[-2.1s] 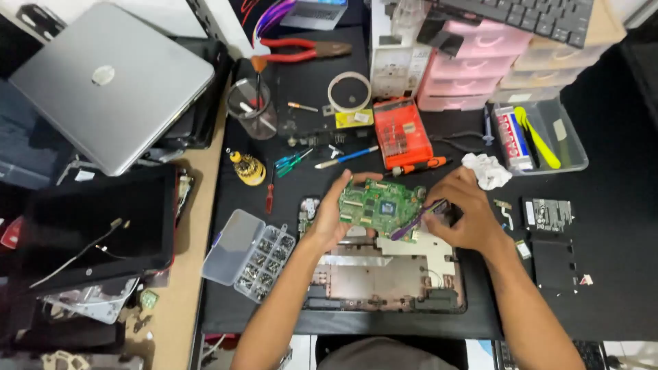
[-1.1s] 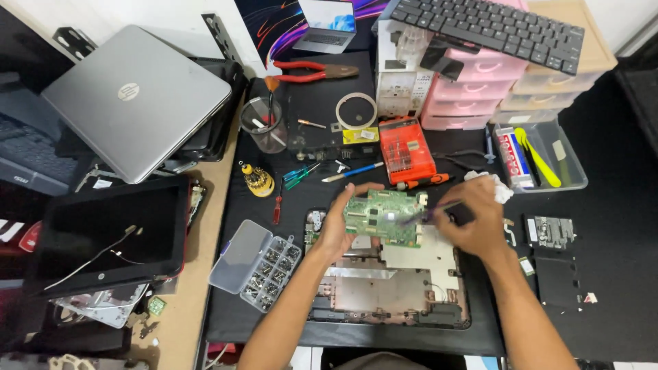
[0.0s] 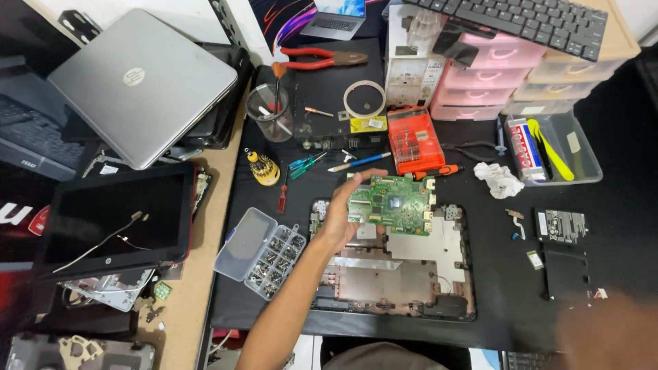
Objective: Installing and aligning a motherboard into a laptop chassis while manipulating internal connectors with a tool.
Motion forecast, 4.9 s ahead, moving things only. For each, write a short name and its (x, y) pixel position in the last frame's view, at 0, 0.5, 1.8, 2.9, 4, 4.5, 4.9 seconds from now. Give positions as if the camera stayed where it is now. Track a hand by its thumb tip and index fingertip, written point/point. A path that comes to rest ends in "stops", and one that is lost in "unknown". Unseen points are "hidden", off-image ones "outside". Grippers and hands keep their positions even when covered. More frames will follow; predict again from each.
green laptop motherboard: (392, 203) (391, 200) (388, 195) (399, 203) (394, 216) (375, 169) (364, 160)
purple toothbrush: hidden (464, 184) (455, 190) (446, 209) (432, 213) (443, 208) (443, 199)
left hand: (356, 175)/(380, 174) (364, 175)/(384, 175) (347, 167)/(380, 168) (357, 173)/(387, 171) (387, 240)/(391, 196) (379, 198)/(354, 153) (375, 186)/(342, 146)
right hand: (531, 223)/(544, 244) (478, 177)/(482, 182) (459, 182)/(463, 186) (435, 211)/(437, 197) (433, 213)/(442, 208) (449, 203)/(453, 203) (452, 199)/(454, 195)

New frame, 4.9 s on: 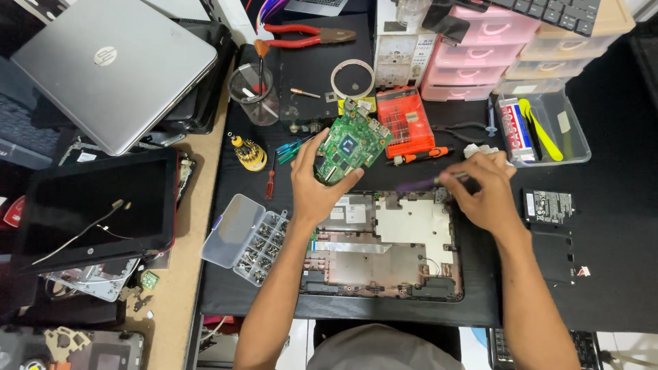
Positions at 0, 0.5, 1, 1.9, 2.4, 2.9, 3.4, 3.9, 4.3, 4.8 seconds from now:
green laptop motherboard: (351, 144) (370, 159) (374, 163) (369, 166) (367, 163) (368, 165) (374, 171) (376, 177) stops
purple toothbrush: (432, 183) (450, 205) (470, 182) (416, 213) (430, 188) (434, 175) (444, 178) (447, 180) (440, 181) (435, 184)
left hand: (361, 171)/(327, 130) (372, 185)/(351, 139) (377, 190)/(357, 144) (369, 190)/(350, 146) (368, 189)/(348, 146) (368, 191)/(350, 147) (371, 197)/(359, 153) (372, 203)/(365, 157) stops
right hand: (441, 182)/(442, 178) (459, 193)/(459, 193) (465, 178)/(470, 177) (426, 197)/(428, 196) (429, 182)/(433, 181) (437, 171)/(440, 171) (451, 171)/(454, 172) (454, 167)/(458, 170) (444, 170)/(449, 171) (442, 173)/(448, 173)

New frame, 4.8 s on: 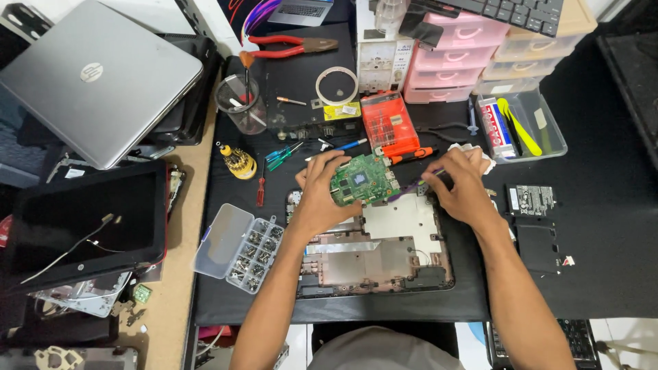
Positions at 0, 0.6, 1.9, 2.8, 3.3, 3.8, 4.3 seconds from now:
green laptop motherboard: (362, 180) (372, 194) (373, 198) (373, 207) stops
purple toothbrush: (419, 183) (444, 182) (458, 182) (409, 206) (407, 196) (421, 191) (456, 163)
left hand: (358, 204)/(350, 161) (364, 219)/(367, 174) (369, 221)/(371, 179) (370, 229)/(373, 187) (370, 230)/(376, 189) (369, 225)/(375, 193) (367, 196)/(374, 195)
right hand: (426, 172)/(431, 172) (450, 166)/(457, 170) (466, 166)/(475, 172) (412, 192)/(417, 191) (411, 188)/(415, 187) (425, 174)/(432, 177) (471, 150)/(469, 157)

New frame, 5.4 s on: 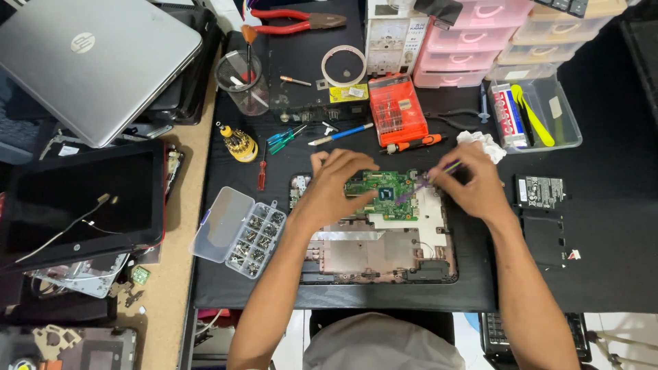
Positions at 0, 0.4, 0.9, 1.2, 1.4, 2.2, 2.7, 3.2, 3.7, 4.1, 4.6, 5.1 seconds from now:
green laptop motherboard: (381, 195) (382, 196) (381, 188) (380, 174) (381, 177) (380, 190) stops
purple toothbrush: (425, 182) (420, 186) (423, 180) (447, 162) (447, 164) (415, 182) (420, 176) (434, 171) (431, 173) (423, 194) (417, 199) (416, 192)
left hand: (376, 194)/(377, 171) (371, 216)/(378, 163) (371, 208)/(383, 163) (373, 199)/(372, 152) (375, 202)/(377, 157) (374, 209)/(383, 165) stops
right hand: (432, 169)/(440, 166) (422, 183)/(430, 178) (430, 168)/(439, 168) (455, 150)/(462, 156) (451, 154)/(459, 158) (419, 175)/(425, 174) (424, 171)/(432, 171) (437, 156)/(444, 173) (437, 156)/(444, 174) (429, 180)/(437, 178) (421, 184)/(427, 181) (422, 175)/(427, 175)

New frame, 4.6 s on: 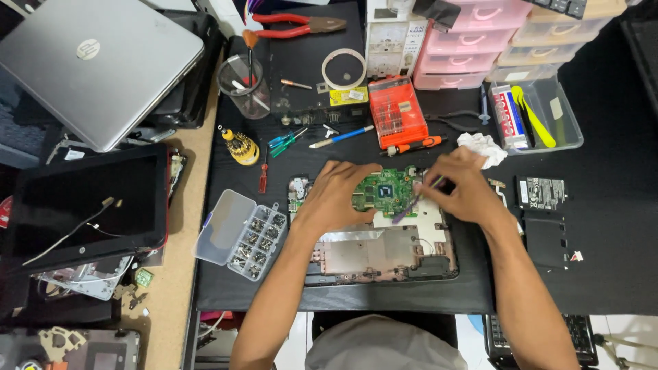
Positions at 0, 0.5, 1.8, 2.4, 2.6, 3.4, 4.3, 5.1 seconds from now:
purple toothbrush: (417, 200) (416, 193) (425, 192) stops
left hand: (373, 212)/(380, 168) (374, 211)/(381, 168) (374, 212)/(380, 169) (387, 222)/(380, 214) (388, 224)/(382, 217) (343, 165)/(343, 162) (391, 221)/(396, 169) (389, 217)/(395, 171)
right hand: (421, 186)/(426, 183) (422, 176)/(427, 176) (427, 180)/(433, 180) (427, 180)/(433, 180) (427, 180)/(432, 180) (427, 177)/(433, 178) (429, 176)/(438, 177) (431, 174)/(438, 176)

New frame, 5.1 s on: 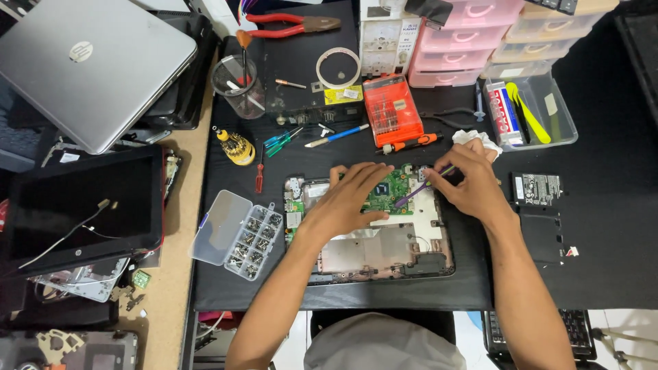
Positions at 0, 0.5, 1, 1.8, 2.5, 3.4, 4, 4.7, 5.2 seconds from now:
purple toothbrush: (423, 186) (419, 187) (421, 187) (433, 187) (455, 186) (429, 193) (428, 190) (448, 180) (431, 174)
right hand: (426, 173)/(434, 174) (421, 177)/(430, 177) (425, 175)/(433, 175) (435, 177)/(444, 176) (458, 167)/(468, 175) (426, 183)/(438, 180) (428, 181)/(440, 179) (444, 171)/(460, 171) (438, 171)/(447, 168)

